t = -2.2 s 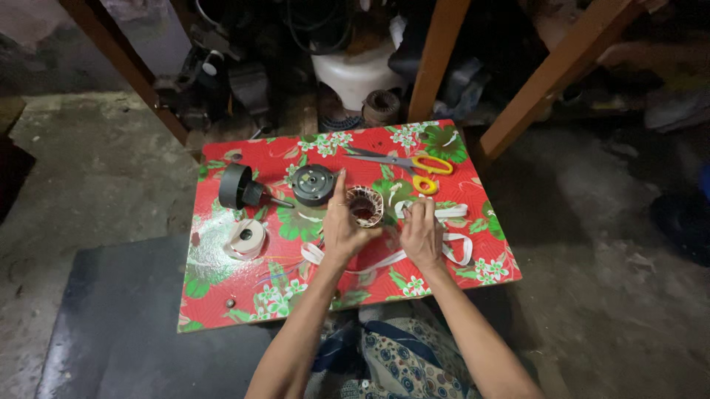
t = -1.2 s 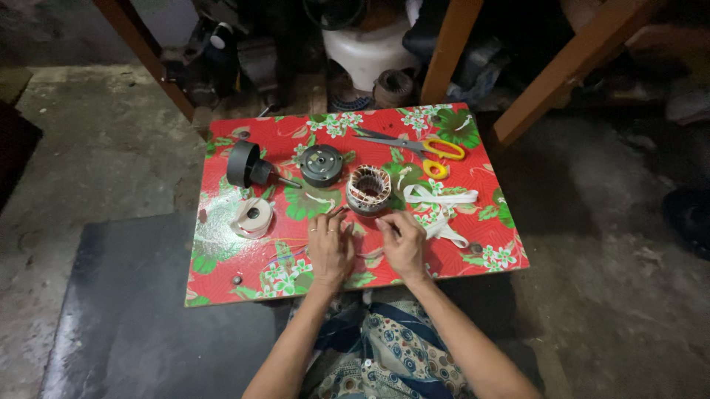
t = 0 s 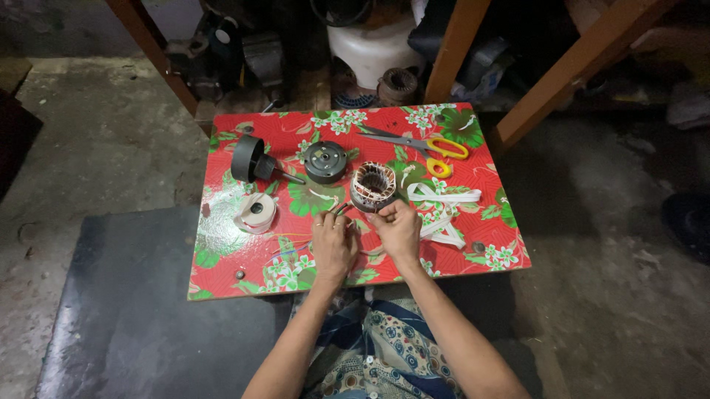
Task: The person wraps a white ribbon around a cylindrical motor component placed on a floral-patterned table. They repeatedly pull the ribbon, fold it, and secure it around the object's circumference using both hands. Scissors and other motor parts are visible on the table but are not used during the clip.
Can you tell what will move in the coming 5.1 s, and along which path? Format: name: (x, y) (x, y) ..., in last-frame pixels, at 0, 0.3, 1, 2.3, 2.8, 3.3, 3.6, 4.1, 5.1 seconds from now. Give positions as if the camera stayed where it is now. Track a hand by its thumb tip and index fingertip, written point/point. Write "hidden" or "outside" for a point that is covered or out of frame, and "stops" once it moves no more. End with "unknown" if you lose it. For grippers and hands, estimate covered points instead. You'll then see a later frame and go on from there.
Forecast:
white ribbon: (435, 227) (433, 226) (431, 228) (431, 225) (435, 220) (437, 216) (435, 218) (434, 221) (410, 247)
left hand: (353, 228)/(348, 221) (351, 227)/(347, 219) (353, 227)/(348, 221) (355, 227)/(349, 220) (357, 224)/(352, 213) (371, 222)/(372, 216) (371, 217)/(375, 213) (366, 217)/(374, 216) (372, 216)/(375, 217)
right hand: (370, 213)/(380, 216) (374, 211)/(379, 217) (377, 212)/(379, 218) (373, 206)/(380, 213) (374, 214)/(382, 209) (377, 214)/(379, 210) (380, 209)/(383, 208) (378, 206)/(392, 208) (378, 186)/(369, 175)

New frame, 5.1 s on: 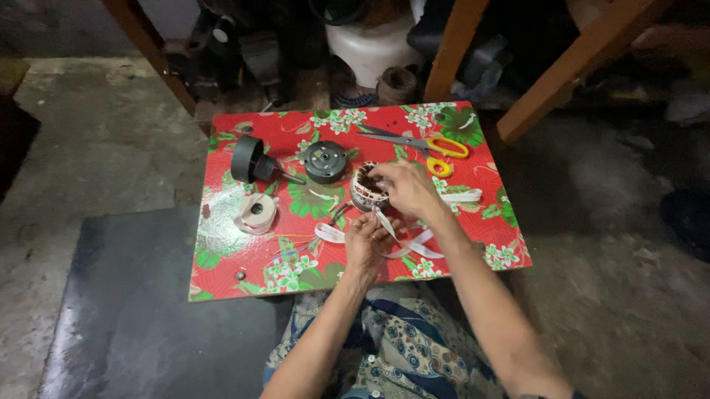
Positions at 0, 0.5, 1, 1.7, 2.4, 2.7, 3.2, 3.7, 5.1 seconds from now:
white ribbon: (415, 243) (412, 242) (415, 242) (412, 241) (411, 242) (410, 242) (400, 250) (398, 254) (397, 263)
left hand: (375, 214)/(378, 216) (374, 210)/(377, 212) (379, 207)/(381, 213) (378, 208)/(377, 212) (379, 209)/(380, 213) (379, 210)/(382, 216) (375, 230)/(375, 228) (361, 243)/(363, 249) (354, 232)/(370, 237)
right hand: (381, 184)/(372, 173) (384, 192)/(376, 189) (379, 181)/(373, 176) (385, 186)/(383, 181) (377, 185)/(379, 180) (378, 181)/(378, 176) (384, 161)/(387, 159) (390, 147)/(392, 151) (377, 182)/(381, 179)

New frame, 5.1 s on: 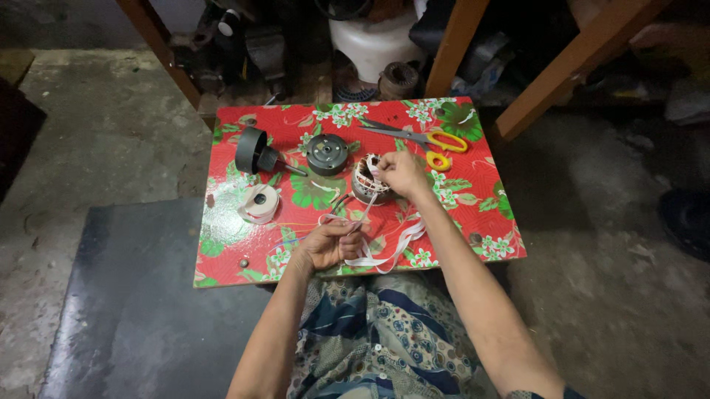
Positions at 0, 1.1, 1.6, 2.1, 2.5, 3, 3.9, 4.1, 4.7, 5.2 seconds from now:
white ribbon: (393, 255) (392, 240) (378, 205) (374, 201) (381, 178) (371, 210) (380, 179) (369, 210) (386, 162) (414, 135)
left hand: (351, 224)/(366, 229) (365, 221)/(379, 231) (373, 214)/(390, 223) (377, 226)/(384, 230) (372, 239)/(373, 244) (376, 236)/(378, 237) (377, 231)/(378, 231) (377, 233)/(378, 233) (380, 228)/(378, 232) (383, 227)/(382, 233)
right hand: (375, 176)/(379, 174) (369, 173)/(375, 164) (375, 154)/(385, 149) (387, 110)/(398, 108) (461, 60)/(467, 63) (382, 177)/(376, 172) (402, 123)/(401, 110) (382, 176)/(373, 168) (416, 97)/(414, 96) (383, 179)/(375, 176)

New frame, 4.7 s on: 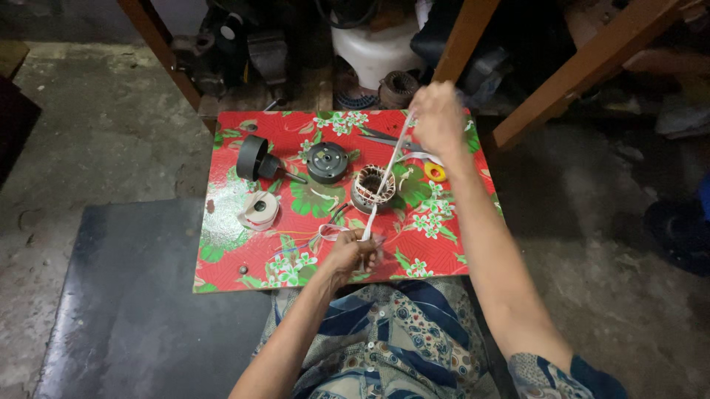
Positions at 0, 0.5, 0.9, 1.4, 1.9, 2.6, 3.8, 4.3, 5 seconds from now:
white ribbon: (387, 175) (415, 150) (385, 171) (427, 159) (380, 182) (431, 150) stops
left hand: (379, 240)/(377, 244) (383, 240)/(381, 246) (382, 243)/(384, 245) (384, 237)/(386, 243) (380, 238)/(385, 239) (381, 231)/(380, 241) (377, 216)/(379, 224) (378, 219)/(380, 226) (377, 224)/(379, 232)
right hand: (418, 113)/(416, 112) (384, 191)/(376, 189) (402, 147)/(397, 142) (379, 187)/(372, 179) (389, 163)/(386, 160) (381, 180)/(375, 171) (388, 159)/(386, 156) (384, 164)/(391, 166) (380, 179)/(389, 180)

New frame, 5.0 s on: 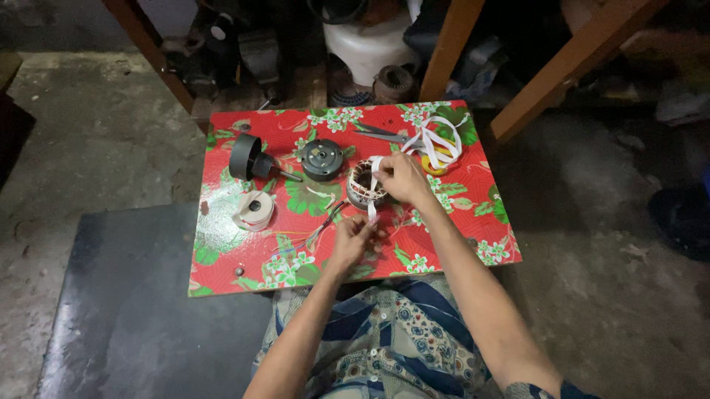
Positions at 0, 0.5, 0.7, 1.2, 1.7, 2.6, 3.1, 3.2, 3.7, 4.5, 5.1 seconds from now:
cylindrical motor stator with copper windings: (366, 185) (366, 185) (366, 185) (366, 185) (366, 185) (366, 185) (369, 192) (368, 195) (370, 200) stops
left hand: (375, 220)/(377, 228) (376, 220)/(378, 230) (376, 220)/(378, 230) (375, 218)/(378, 228) (373, 221)/(375, 228) (372, 208)/(370, 219) (346, 199)/(348, 208) (342, 195)/(344, 202) (348, 199)/(352, 200) (351, 203)/(350, 207) (346, 206)/(346, 208)
right hand: (375, 176)/(384, 176) (366, 179)/(371, 175) (361, 182)/(370, 176) (368, 181)/(372, 177) (375, 173)/(375, 168) (368, 179)/(373, 172) (375, 185)/(382, 181) (376, 191)/(380, 187) stops

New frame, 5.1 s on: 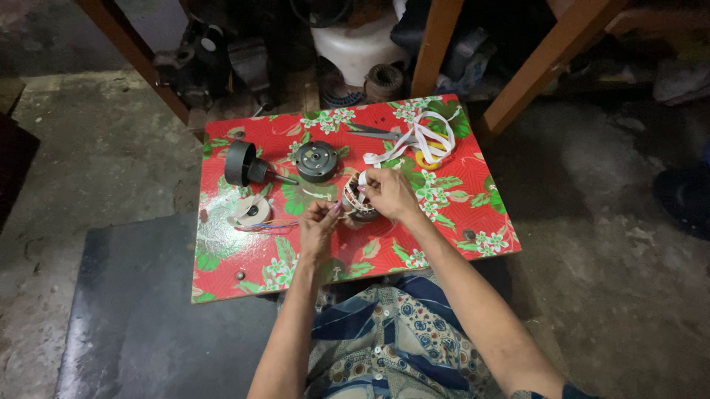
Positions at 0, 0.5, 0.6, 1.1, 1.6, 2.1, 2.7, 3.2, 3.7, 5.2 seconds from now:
left hand: (336, 206)/(336, 207) (357, 199)/(352, 189) (355, 199)/(343, 185) (345, 198)/(346, 192) (344, 193)/(342, 189) (345, 192)/(343, 190) (349, 196)/(345, 192) (342, 195)/(339, 193) (343, 199)/(340, 196) (339, 201)/(333, 210)
right hand: (360, 188)/(365, 184) (358, 190)/(364, 189) (357, 189)/(360, 190) (322, 182)/(316, 170) (353, 203)/(344, 189) (353, 193)/(352, 192) (351, 186)/(353, 187) (352, 203)/(346, 177) (353, 198)/(356, 172) (366, 196)/(368, 192)

